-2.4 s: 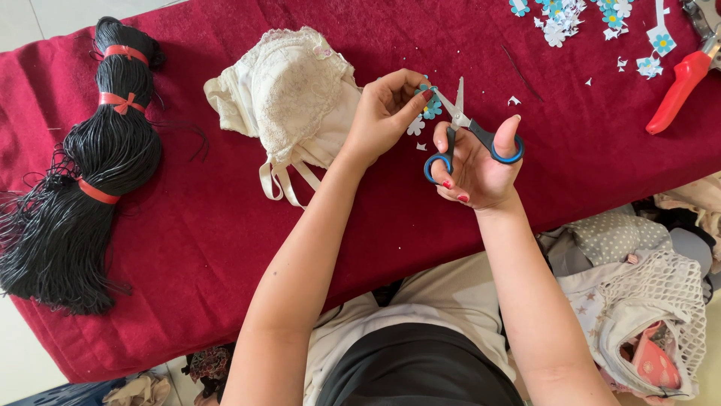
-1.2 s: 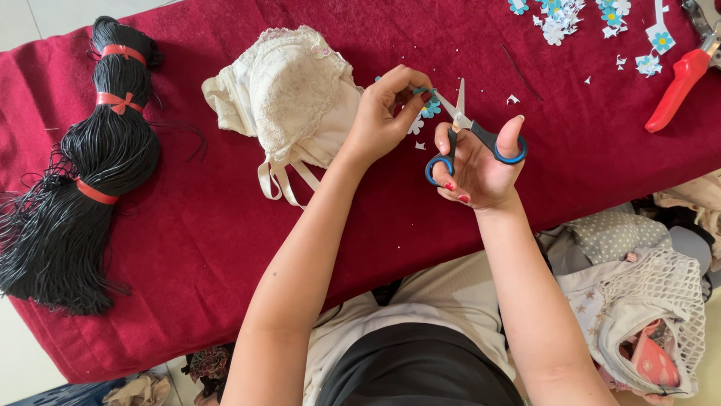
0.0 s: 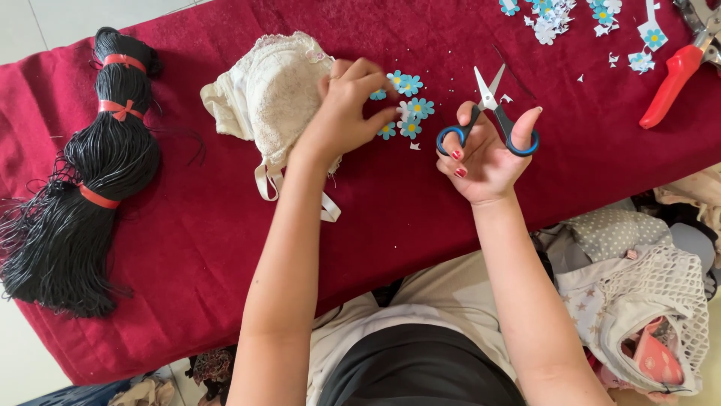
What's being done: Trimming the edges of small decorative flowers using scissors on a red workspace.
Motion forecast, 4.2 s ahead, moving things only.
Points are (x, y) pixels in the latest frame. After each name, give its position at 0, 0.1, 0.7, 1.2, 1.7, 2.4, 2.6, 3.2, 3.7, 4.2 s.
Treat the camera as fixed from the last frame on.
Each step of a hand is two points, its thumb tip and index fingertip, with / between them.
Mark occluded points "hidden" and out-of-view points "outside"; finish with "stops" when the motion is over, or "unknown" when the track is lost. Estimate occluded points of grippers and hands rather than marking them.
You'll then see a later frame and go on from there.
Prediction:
blue-handled scissors: (488, 103) (490, 102) (445, 126) (442, 124) stops
small blue flower cutout: (386, 130) (386, 130) (397, 92) (407, 92) (408, 92) (408, 95) (407, 95) (412, 85) stops
left hand: (399, 116)/(393, 106) (389, 132)/(384, 115) (402, 97)/(398, 93) (409, 97)/(414, 89) (412, 97)/(418, 90) (408, 99)/(417, 94) (408, 100)/(418, 95) (414, 97)/(417, 78) (413, 94)/(402, 73) (412, 93)/(399, 74)
right hand: (540, 112)/(464, 125) (540, 113)/(465, 124) (498, 123)/(431, 158) (491, 121)/(427, 157) (491, 121)/(426, 154) (489, 124)/(425, 156) (488, 127)/(424, 156) stops

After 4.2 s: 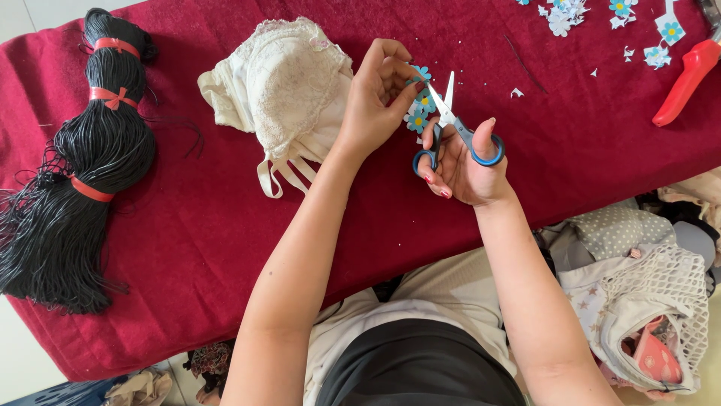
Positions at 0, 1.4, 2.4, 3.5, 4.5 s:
left hand: (419, 85)/(407, 65) (418, 83)/(422, 75) (418, 86)/(429, 83) (416, 91)/(432, 85) (418, 89)/(426, 79)
right hand: (493, 121)/(428, 148) (498, 123)/(430, 148) (494, 122)/(428, 147) (463, 134)/(420, 147) (463, 127)/(417, 145)

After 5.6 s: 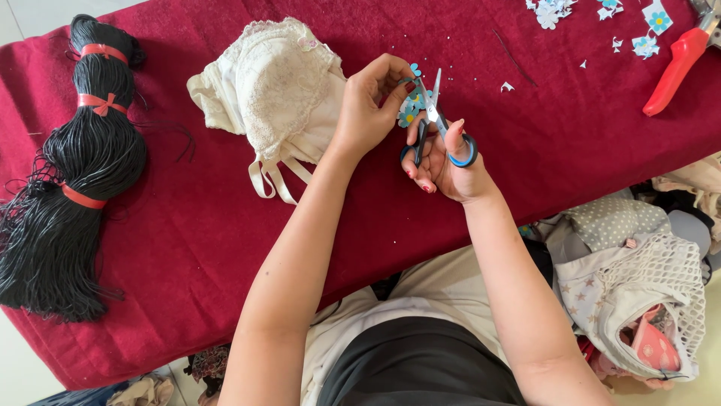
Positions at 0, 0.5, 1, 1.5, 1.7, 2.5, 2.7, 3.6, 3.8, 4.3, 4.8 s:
blue-handled scissors: (433, 115) (433, 117) (436, 116) (439, 116) (440, 115) (439, 117) (438, 117) (551, 96) (544, 96) (481, 110) (443, 123)
small blue flower cutout: (411, 74) (407, 72) (406, 73) (404, 73) (406, 73) (406, 74) (405, 75) (450, 119) stops
small blue flower cutout: (407, 116) (407, 116) (407, 116) (407, 116) (407, 116) (407, 116) (407, 116) (407, 116) (407, 116) (407, 86) (408, 81)
left hand: (410, 83)/(412, 82) (404, 74)/(408, 67) (403, 72)/(412, 62) (399, 74)/(408, 72) (403, 74)/(410, 77) (405, 74)/(408, 63) (406, 75)/(409, 74) (409, 106)/(405, 83) (405, 126)/(398, 110) (405, 96)/(409, 76) (414, 87)/(419, 79)
right hand: (461, 122)/(414, 143) (468, 129)/(415, 146) (470, 128)/(416, 146) (473, 128)/(418, 144) (473, 128)/(418, 144) (472, 129)/(418, 146) (472, 130)/(417, 146) (540, 108)/(518, 94) (523, 113)/(510, 93) (494, 132)/(445, 124) (473, 131)/(421, 149)

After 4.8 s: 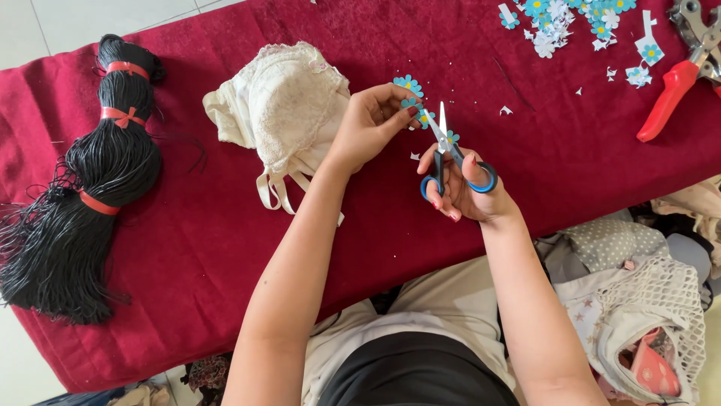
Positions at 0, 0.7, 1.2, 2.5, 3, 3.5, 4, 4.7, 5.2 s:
small blue flower cutout: (411, 104) (412, 106) (413, 111) (421, 115) (423, 116) (424, 114) (424, 115) (426, 116) (424, 110)
left hand: (416, 110)/(422, 103) (416, 112)/(423, 107) (415, 114)/(425, 110) (420, 113)/(432, 110) (423, 112)/(435, 111) (430, 116)/(436, 113) (430, 116)/(435, 112) (428, 118)/(436, 112) (431, 114)/(432, 102)
right hand: (472, 153)/(422, 168) (473, 150)/(420, 167) (480, 153)/(421, 170) (494, 145)/(432, 186) (487, 146)/(426, 184) (483, 144)/(426, 183) (481, 144)/(425, 182) stops

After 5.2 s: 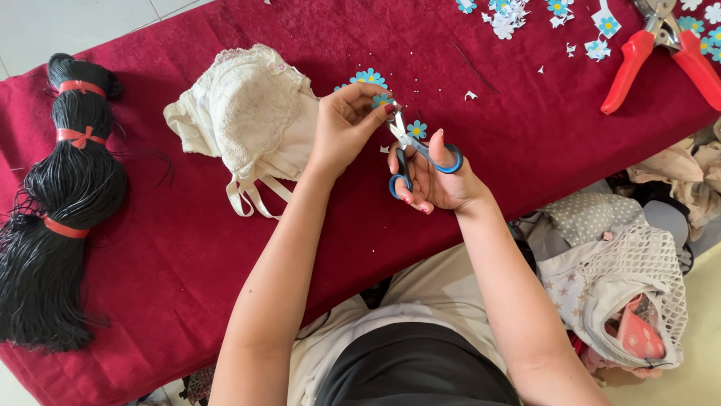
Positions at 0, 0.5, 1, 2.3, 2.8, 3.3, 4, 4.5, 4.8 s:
blue-handled scissors: (406, 141) (405, 140) (405, 141) (404, 143) (404, 144) (404, 145) (475, 112) (520, 89) (489, 106)
small blue flower cutout: (384, 101) (384, 101) (379, 99) (384, 104) (383, 106) (384, 109) (409, 126) (427, 138) (427, 138)
left hand: (392, 105)/(391, 93) (391, 101)/(395, 97) (383, 97)/(390, 92) (393, 105)/(397, 100) (394, 111)/(398, 102) (394, 113)/(398, 105) (371, 97)/(380, 81) (359, 89)/(358, 66) (377, 117)/(373, 93)
right hand: (442, 129)/(391, 170) (441, 129)/(392, 170) (441, 132)/(391, 172) (441, 132)/(391, 173) (442, 133)/(392, 174) (444, 134)/(392, 176) (498, 129)/(446, 111) (462, 99)/(512, 63) (446, 111)/(490, 71)

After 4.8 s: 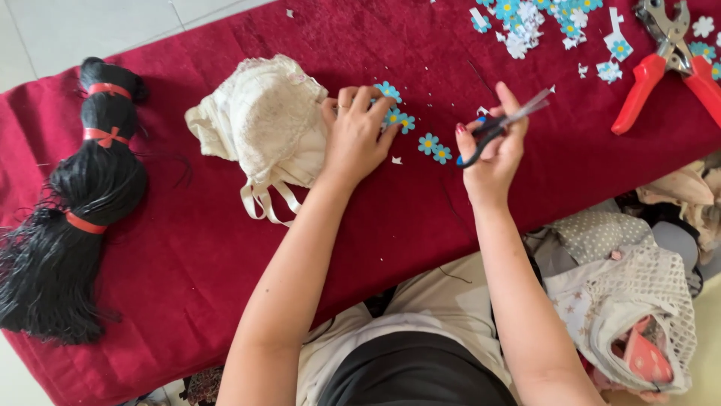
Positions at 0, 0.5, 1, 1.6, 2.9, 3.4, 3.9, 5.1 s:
blue-handled scissors: (504, 123) (471, 131) (446, 153) (444, 152) (426, 159) stops
left hand: (392, 128)/(390, 106) (393, 124)/(388, 114) (402, 112)/(403, 104) (414, 124)/(416, 113) (405, 118)/(414, 104) stops
right hand: (461, 125)/(506, 89) (464, 147)/(458, 103) (470, 166)/(417, 146) (473, 157)/(415, 145) (409, 182)/(407, 143) (408, 184)/(406, 144) (407, 183)/(406, 144) (397, 176)/(403, 142)

